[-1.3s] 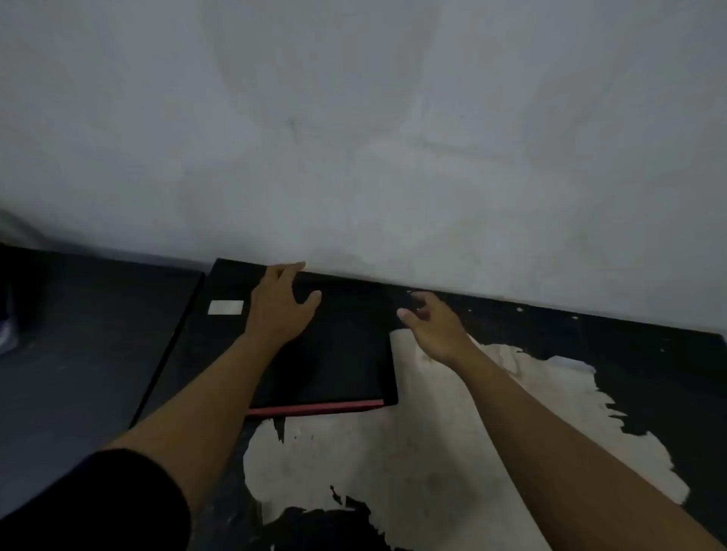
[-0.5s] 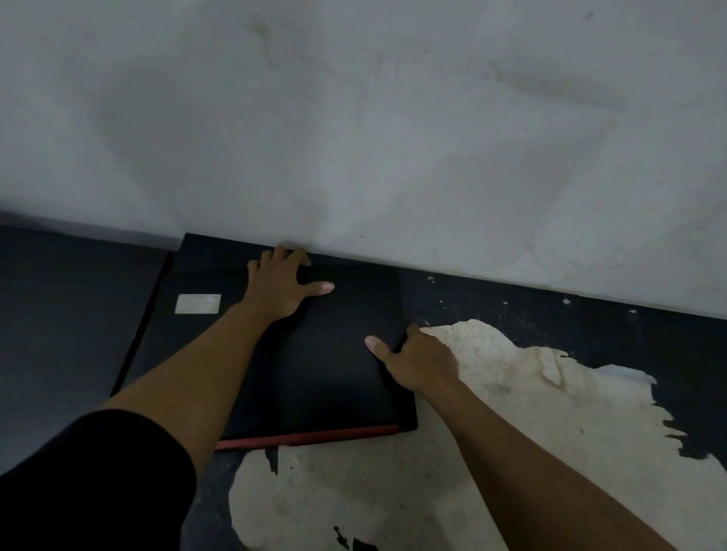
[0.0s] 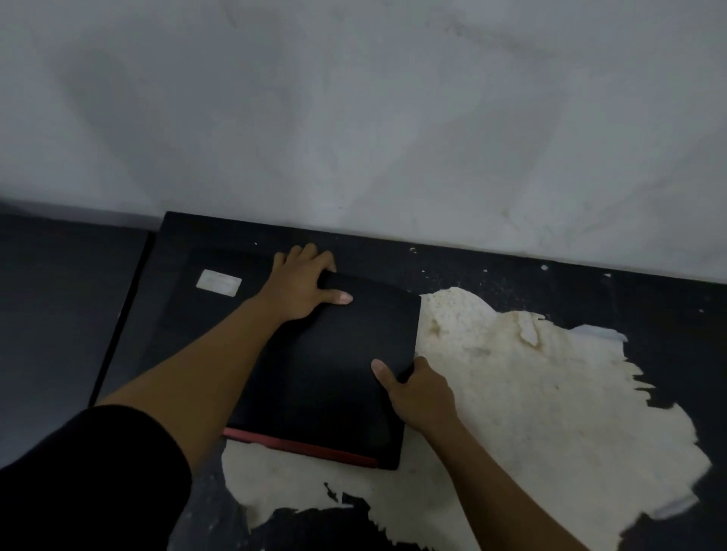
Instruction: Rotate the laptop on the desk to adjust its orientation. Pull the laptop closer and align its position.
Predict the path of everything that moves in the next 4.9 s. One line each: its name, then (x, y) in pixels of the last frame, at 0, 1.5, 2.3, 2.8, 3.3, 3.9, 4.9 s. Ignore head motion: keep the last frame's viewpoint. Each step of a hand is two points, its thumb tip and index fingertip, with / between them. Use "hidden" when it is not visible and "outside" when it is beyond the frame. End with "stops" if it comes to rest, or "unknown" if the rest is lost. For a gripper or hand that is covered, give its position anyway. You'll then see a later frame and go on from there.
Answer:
black laptop with red strip: (284, 354) (326, 379) (376, 389) (380, 398) (377, 400) (363, 386) (363, 388)
left hand: (351, 297)/(332, 278) (286, 324)/(229, 285) (372, 318)/(334, 261) (354, 438)/(297, 413) (342, 428)/(283, 393) (315, 378)/(297, 318) (312, 418)/(234, 398)
right hand: (376, 359)/(404, 360) (404, 392)/(445, 377) (447, 440)/(483, 428) (448, 446)/(483, 422) (438, 483)/(461, 479) (363, 499)/outside (414, 331)/(433, 282)

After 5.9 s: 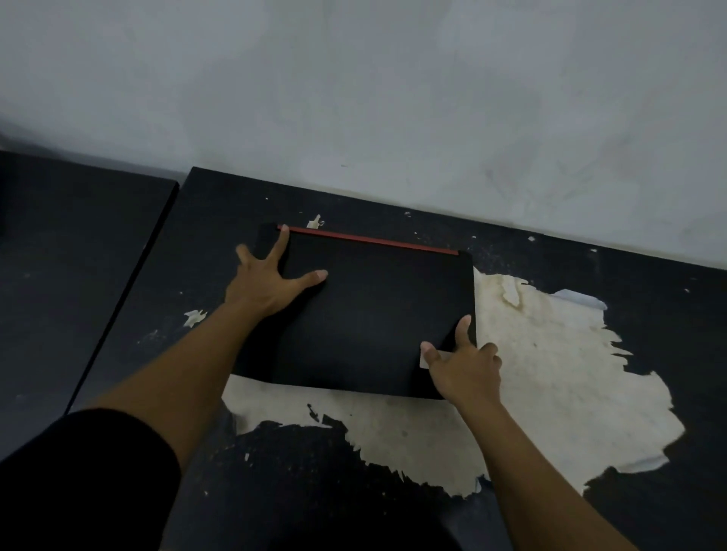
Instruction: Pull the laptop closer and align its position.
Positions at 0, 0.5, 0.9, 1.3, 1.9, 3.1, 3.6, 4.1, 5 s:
black laptop with red strip: (359, 308) (362, 306) (362, 309) (362, 315) (362, 323) (366, 312) (372, 360) (378, 487) (384, 511)
left hand: (326, 271)/(284, 226) (319, 272)/(286, 234) (303, 313)/(274, 278) (310, 315)/(274, 280) (312, 324)/(276, 280) (320, 318)/(275, 264) (319, 375)/(259, 310) (306, 529)/(242, 423) (322, 547)/(273, 447)
right hand: (428, 340)/(471, 315) (428, 339)/(473, 314) (429, 339)/(474, 314) (429, 345)/(473, 318) (426, 349)/(470, 319) (434, 311)/(468, 286) (461, 361)/(491, 329) (505, 510)/(540, 462) (487, 532)/(517, 493)

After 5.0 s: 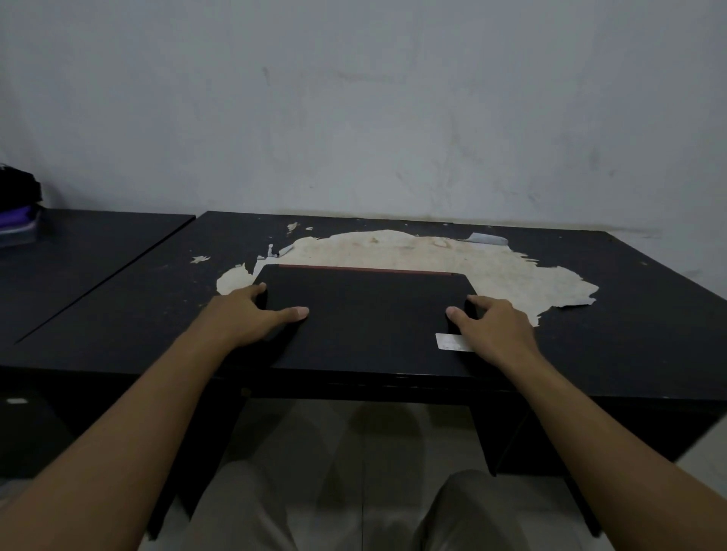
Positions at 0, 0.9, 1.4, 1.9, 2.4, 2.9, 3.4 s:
left hand: (308, 305)/(264, 283) (311, 314)/(270, 292) (279, 400)/(277, 329) (281, 399)/(278, 329) (284, 398)/(276, 335) (303, 272)/(292, 268) (305, 274)/(296, 264)
right hand: (450, 306)/(470, 295) (462, 316)/(472, 302) (448, 397)/(465, 326) (450, 395)/(468, 334) (447, 397)/(467, 336) (440, 281)/(445, 279) (437, 282)/(446, 272)

